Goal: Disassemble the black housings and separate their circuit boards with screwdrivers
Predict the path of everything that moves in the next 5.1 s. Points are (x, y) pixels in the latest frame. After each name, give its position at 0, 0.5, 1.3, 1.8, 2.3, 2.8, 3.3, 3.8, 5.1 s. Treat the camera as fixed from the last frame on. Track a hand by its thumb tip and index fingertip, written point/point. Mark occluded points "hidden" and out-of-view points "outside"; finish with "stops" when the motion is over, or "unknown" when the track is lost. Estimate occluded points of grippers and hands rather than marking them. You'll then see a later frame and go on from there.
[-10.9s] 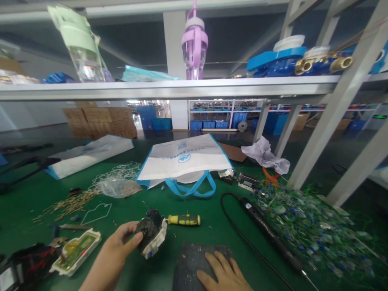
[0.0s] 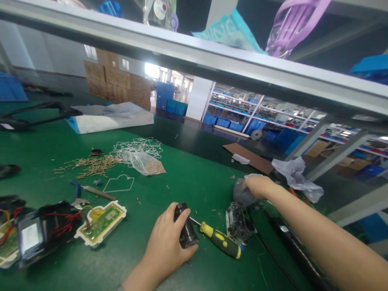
black housing with cylindrical tube: (185, 226) (185, 226) (187, 228) (187, 229) (188, 229) (188, 228) (175, 220) (170, 218) (156, 229)
dark gray cloth: (244, 193) (251, 201) (264, 215) (258, 255) (240, 187) (243, 214) (190, 200) (235, 203) (199, 212)
yellow and black flathead screwdriver: (216, 238) (216, 238) (216, 238) (216, 238) (216, 238) (216, 238) (216, 238) (216, 238) (175, 189)
left hand: (188, 242)/(188, 210) (186, 244)/(188, 210) (187, 239)/(186, 211) (187, 238)/(186, 210) (188, 239)/(187, 210) (188, 240)/(187, 211) (177, 228)/(173, 202) (173, 222)/(170, 198) (173, 203)/(171, 195)

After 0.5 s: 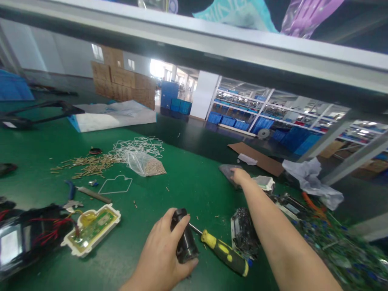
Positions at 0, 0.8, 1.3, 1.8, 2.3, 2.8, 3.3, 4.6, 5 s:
black housing with cylindrical tube: (184, 237) (185, 241) (185, 242) (186, 243) (186, 243) (170, 233) (163, 232) (142, 250) (142, 250)
dark gray cloth: (259, 207) (275, 225) (270, 277) (248, 192) (251, 224) (190, 206) (242, 212) (199, 223) (301, 256)
yellow and black flathead screwdriver: (221, 249) (221, 249) (221, 249) (221, 249) (221, 249) (221, 249) (221, 249) (174, 196) (205, 230)
left hand: (185, 256)/(188, 217) (186, 251)/(186, 218) (186, 250)/(186, 217) (187, 250)/(187, 217) (187, 252)/(186, 218) (174, 238)/(171, 208) (170, 232)/(167, 204) (170, 210)/(169, 201) (185, 225)/(189, 223)

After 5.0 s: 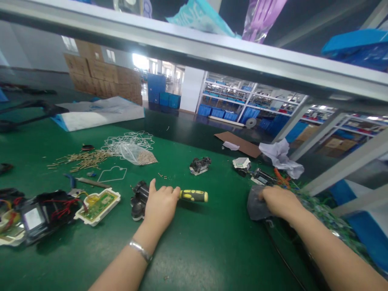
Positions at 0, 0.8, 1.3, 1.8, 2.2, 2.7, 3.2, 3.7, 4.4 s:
black housing with cylindrical tube: (139, 201) (154, 204) (155, 203) (206, 214) (231, 213) (215, 208) (219, 212) (240, 220) (245, 223)
dark gray cloth: (258, 204) (167, 265) (222, 206) (205, 243) (219, 251) stops
white cover with circuit board: hidden hidden hidden (199, 218) (218, 220) (210, 213) (213, 219) hidden hidden
left hand: (175, 195)/(178, 193) (154, 209)/(142, 180) (157, 205)/(146, 185) (194, 217)/(180, 184) (218, 213)/(198, 189) (207, 208)/(194, 193) (210, 212)/(195, 193) (221, 228)/(205, 194) (225, 236)/(206, 195)
right hand: (255, 199)/(259, 199) (181, 283)/(180, 277) (249, 219)/(230, 216) (220, 241)/(211, 220) (225, 215)/(222, 216) (242, 225)/(242, 230) (309, 203)/(314, 195) (223, 228)/(219, 204) (240, 222)/(226, 204)

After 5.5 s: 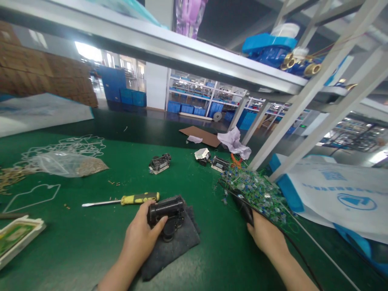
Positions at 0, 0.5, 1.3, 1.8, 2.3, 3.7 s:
black corded electric screwdriver: (247, 212) (251, 172) (241, 157) (200, 164) (201, 166) (155, 173)
left hand: (162, 214)/(155, 202) (162, 215)/(156, 202) (162, 214)/(157, 203) (162, 216)/(158, 204) (163, 216)/(159, 205) (172, 232)/(166, 197)
right hand: (252, 222)/(250, 206) (240, 173)/(246, 168) (231, 162)/(240, 149) (192, 173)/(200, 160) (192, 175)/(198, 162) (159, 184)/(166, 165)

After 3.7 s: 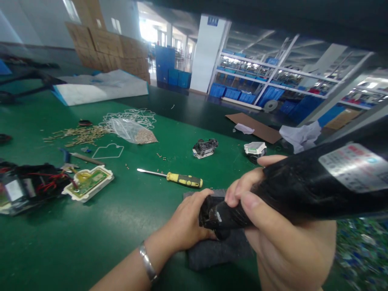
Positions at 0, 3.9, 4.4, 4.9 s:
black housing with cylindrical tube: (212, 214) hidden (232, 222) (221, 216)
black corded electric screwdriver: (303, 184) (271, 177) (262, 177) (259, 177)
right hand: (243, 188)/(262, 162) (250, 166)/(270, 155) unknown

